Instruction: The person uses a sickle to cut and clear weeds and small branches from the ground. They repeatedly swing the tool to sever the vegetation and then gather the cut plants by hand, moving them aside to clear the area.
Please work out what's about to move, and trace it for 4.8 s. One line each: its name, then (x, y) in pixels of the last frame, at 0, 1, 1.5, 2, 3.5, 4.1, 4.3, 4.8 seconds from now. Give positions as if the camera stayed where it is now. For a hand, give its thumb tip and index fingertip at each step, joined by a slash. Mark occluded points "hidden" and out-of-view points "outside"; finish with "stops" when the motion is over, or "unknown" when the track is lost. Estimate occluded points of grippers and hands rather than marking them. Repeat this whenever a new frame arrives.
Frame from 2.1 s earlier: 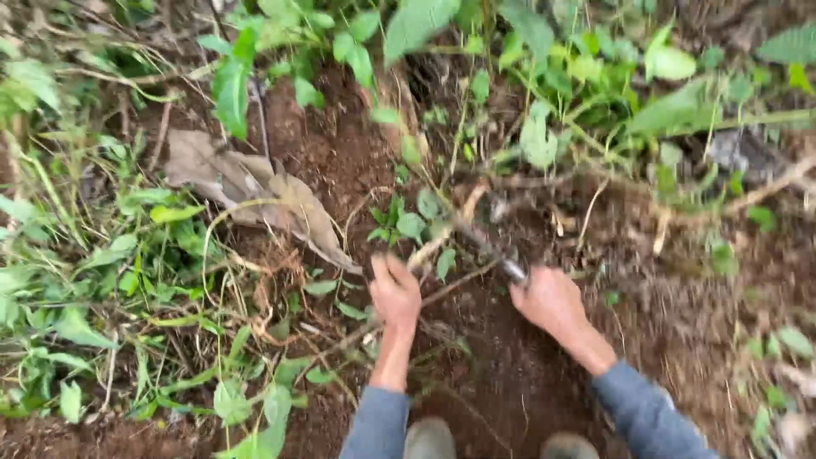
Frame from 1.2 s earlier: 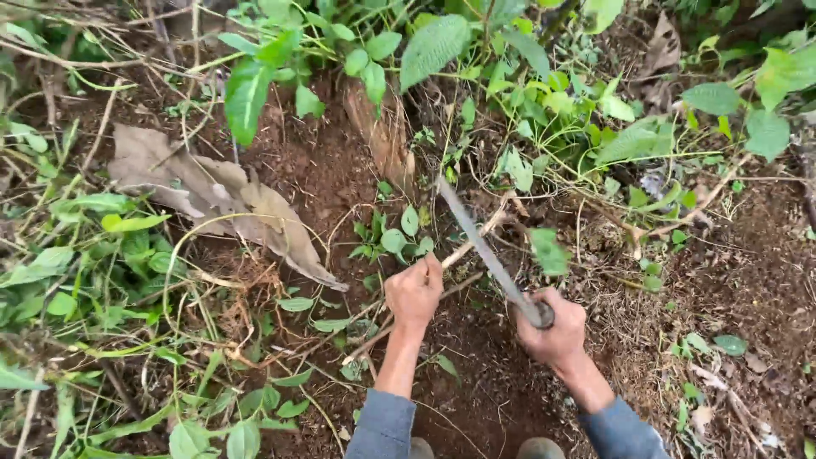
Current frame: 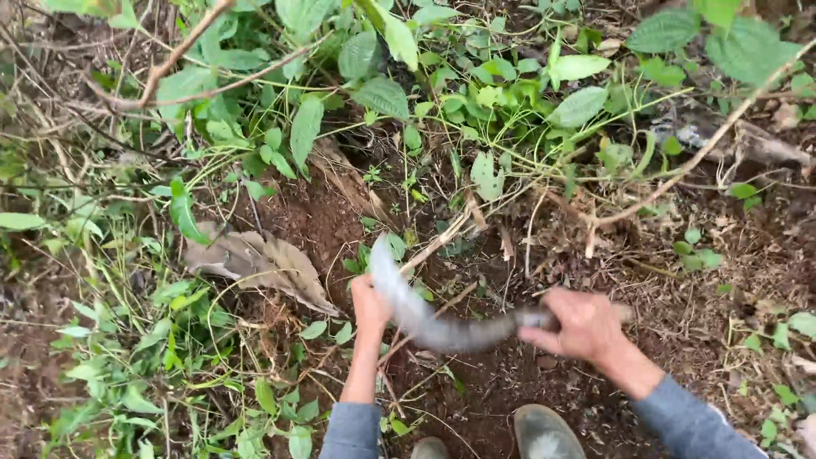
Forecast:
curved sickle with wooden handle: (485, 333) (563, 320) (698, 338) (617, 362) (626, 245) (727, 293) (779, 286) (658, 247)
long stem with green leaves at its tip: (708, 147) (708, 147) (708, 147) (687, 273) (624, 275) (672, 233) (652, 277) (649, 315)
left hand: (397, 272)/(388, 300) (411, 250)/(411, 257) (403, 244)/(385, 242) (551, 269)/(514, 255) (547, 281)/(520, 262) (568, 278)/(605, 265) (598, 307)/(573, 299) (560, 300)/(539, 325)
right hand: (524, 333)/(552, 315) (565, 338)/(579, 368) (658, 377)/(639, 391) (621, 415)/(616, 450) (637, 288)/(658, 299) (692, 358)/(712, 345) (724, 360)/(738, 353) (676, 301)/(702, 299)

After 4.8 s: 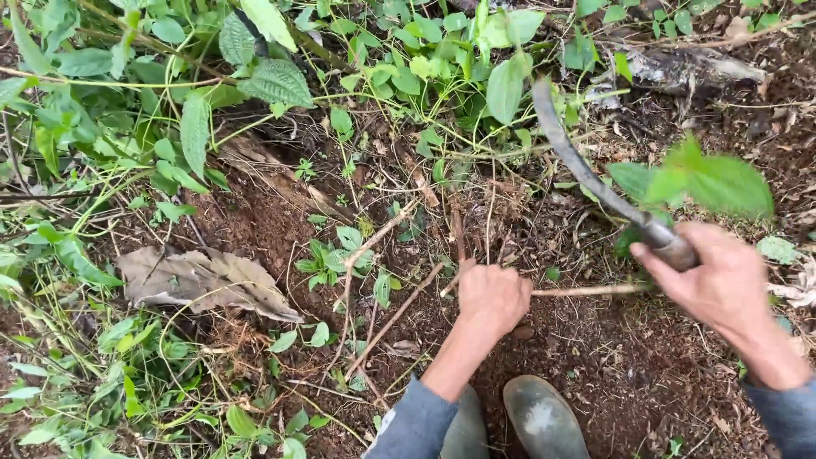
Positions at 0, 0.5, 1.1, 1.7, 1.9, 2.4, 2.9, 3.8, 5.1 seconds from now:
curved sickle with wooden handle: (618, 204) (553, 312) (669, 271) (464, 216) (483, 226) (518, 266) (465, 239) (448, 357) (450, 342)
forked bare woody branch: (362, 250) (362, 250) (362, 250) (362, 250) (361, 249) (366, 246) (361, 245) (354, 241) (358, 219)
long stem with green leaves at its tip: (612, 289) (409, 337) stops
left hand: (524, 277)/(505, 309) (499, 261)/(422, 225) (406, 280)/(396, 250) (398, 268)/(397, 261) (374, 262)/(379, 255) (381, 265)/(376, 252) (361, 258)/(364, 243) (351, 243)/(356, 231) (359, 225)/(363, 205)
right hand: (642, 261)/(669, 254) (531, 365)/(543, 383) (655, 343)/(681, 330) (481, 250)/(502, 261) (485, 273)/(512, 286) (544, 310)/(564, 305) (493, 272)/(511, 269) (475, 304)/(477, 293) (480, 273)/(490, 282)

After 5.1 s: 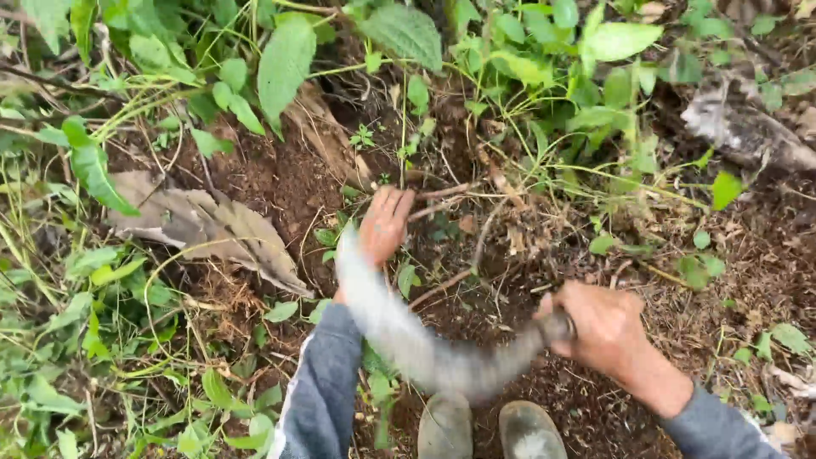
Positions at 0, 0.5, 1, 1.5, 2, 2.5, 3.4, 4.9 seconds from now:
curved sickle with wooden handle: (497, 367) (566, 227) (510, 291) (560, 227) (506, 337) (530, 227) (531, 272) (530, 312)
forked bare woody branch: (395, 204) (417, 189) (410, 214) (416, 210) (425, 204) (416, 196) (412, 207) (392, 246)
left hand: (399, 212)/(413, 192) (430, 196)/(437, 181) (439, 212)/(437, 207) (442, 207)/(445, 202) (445, 206)/(448, 196) (437, 198)/(440, 194) (429, 209)/(434, 203) (424, 265)/(404, 253)
right hand: (547, 302)/(556, 315) (604, 257)/(610, 268) (544, 314)/(569, 299) (579, 254)/(610, 273) (545, 324)/(576, 331) (549, 253)/(582, 274) (567, 287)/(599, 285) (550, 358)/(544, 397)

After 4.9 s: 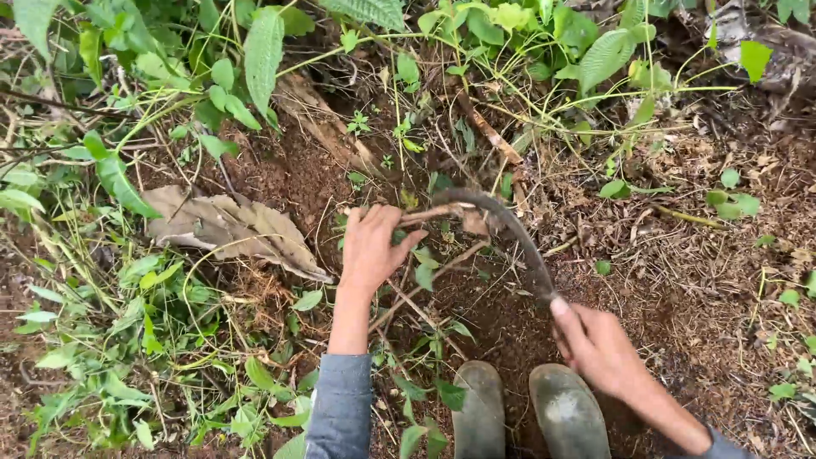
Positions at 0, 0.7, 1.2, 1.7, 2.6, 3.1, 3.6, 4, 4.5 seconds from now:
curved sickle with wooden handle: (538, 268) (492, 233) (522, 261) (497, 287) (386, 254) outside (722, 323) (801, 336) outside
forked bare woody branch: (395, 221) (367, 214) (383, 234) (379, 218) (218, 239) (252, 233) stops
long stem with green leaves at its tip: (433, 331) (430, 362) (422, 379) (437, 345) (357, 298) (375, 239) stops
thin straight brown stick: (421, 286) (421, 286) (381, 296) (391, 295) hidden hidden hidden hidden hidden
clump of dry plant debris: hidden hidden hidden hidden hidden (679, 179) (679, 179) (653, 240) (648, 288)
left hand: (427, 235)/(407, 226) (428, 294)/(365, 262) (369, 310)/(367, 297) (385, 315)/(377, 302) (308, 285)/(263, 288) (548, 287)/(534, 252) (794, 246)/(768, 161) (625, 277)/(652, 259) (651, 341)/(686, 306)
right hand: (561, 310)/(561, 351) (502, 270)/(505, 298) (536, 304)/(537, 309) (506, 329)/(510, 351) (394, 296)/(407, 287) (782, 310)/(753, 332) (716, 369)/(688, 376) (776, 366)/(747, 385) (805, 381)/(777, 394)

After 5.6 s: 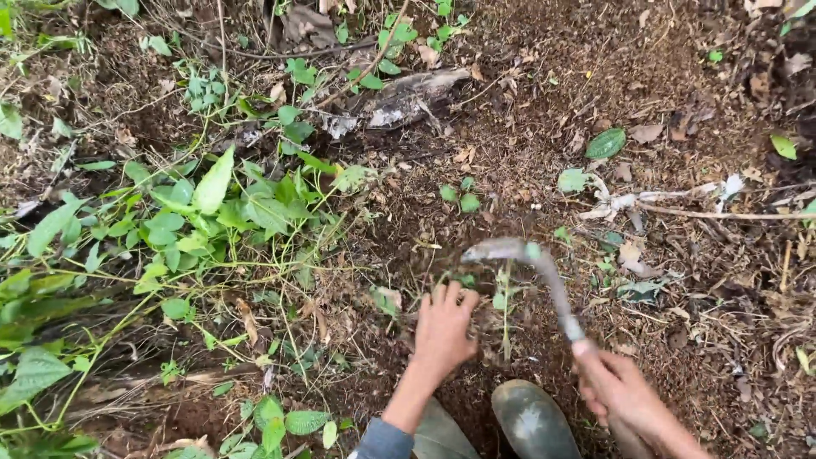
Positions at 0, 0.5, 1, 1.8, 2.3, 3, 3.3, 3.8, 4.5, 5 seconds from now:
curved sickle with wooden handle: (558, 300) (617, 232) (547, 249) (590, 250) (530, 251) (589, 335) (474, 253) (415, 294) (467, 290) (500, 231)
clump of dry plant debris: (465, 293) (468, 297) (470, 298) (481, 269) (453, 266) (445, 311) (435, 347) (432, 370) (452, 351) (437, 279)
left hand: (465, 336)/(475, 299) (482, 341)/(472, 300) (483, 334)/(472, 296) (494, 287)/(467, 215) (477, 283)/(451, 258) (433, 333)/(434, 312) (436, 366)/(422, 334) (444, 381)/(422, 352) (459, 373)/(435, 325) (459, 292)/(406, 267)
right hand: (585, 356)/(576, 378) (607, 270)/(586, 295) (572, 282)/(562, 305) (586, 289)/(572, 315) (538, 303)/(538, 328) (613, 381)/(629, 418) (492, 297)/(504, 321) (446, 333)/(457, 335) (497, 337)/(503, 353) (513, 280)/(516, 303)

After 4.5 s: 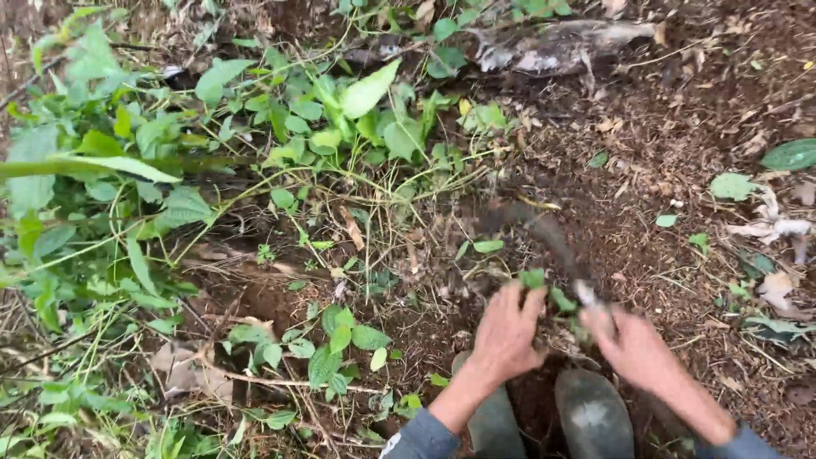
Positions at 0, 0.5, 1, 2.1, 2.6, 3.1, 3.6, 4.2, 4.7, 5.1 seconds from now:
curved sickle with wooden handle: (571, 265) (641, 213) (700, 230) (683, 206) (689, 239) (537, 207) (591, 157) (643, 191) (745, 151) (695, 149)
clump of dry plant debris: (542, 319) (541, 246) (525, 303) (530, 303) (523, 286) (488, 298) (527, 254) (541, 242) (554, 242) (567, 269)
left hand: (546, 342)/(540, 286) (568, 264)/(514, 223) (533, 321)/(517, 280) (516, 317)/(535, 258) (522, 278)/(544, 198) (480, 319)/(463, 273) (520, 272)/(500, 215) (559, 276)/(520, 210) (536, 271)/(533, 210) (551, 337)/(555, 243)
right hand: (593, 321)/(591, 340) (637, 267)/(630, 293) (676, 275)/(651, 302) (662, 252)/(649, 278) (670, 292)/(653, 314) (548, 244)/(549, 280) (596, 177)/(596, 230) (662, 236)/(660, 266) (736, 191)/(719, 236) (698, 184)/(690, 228)

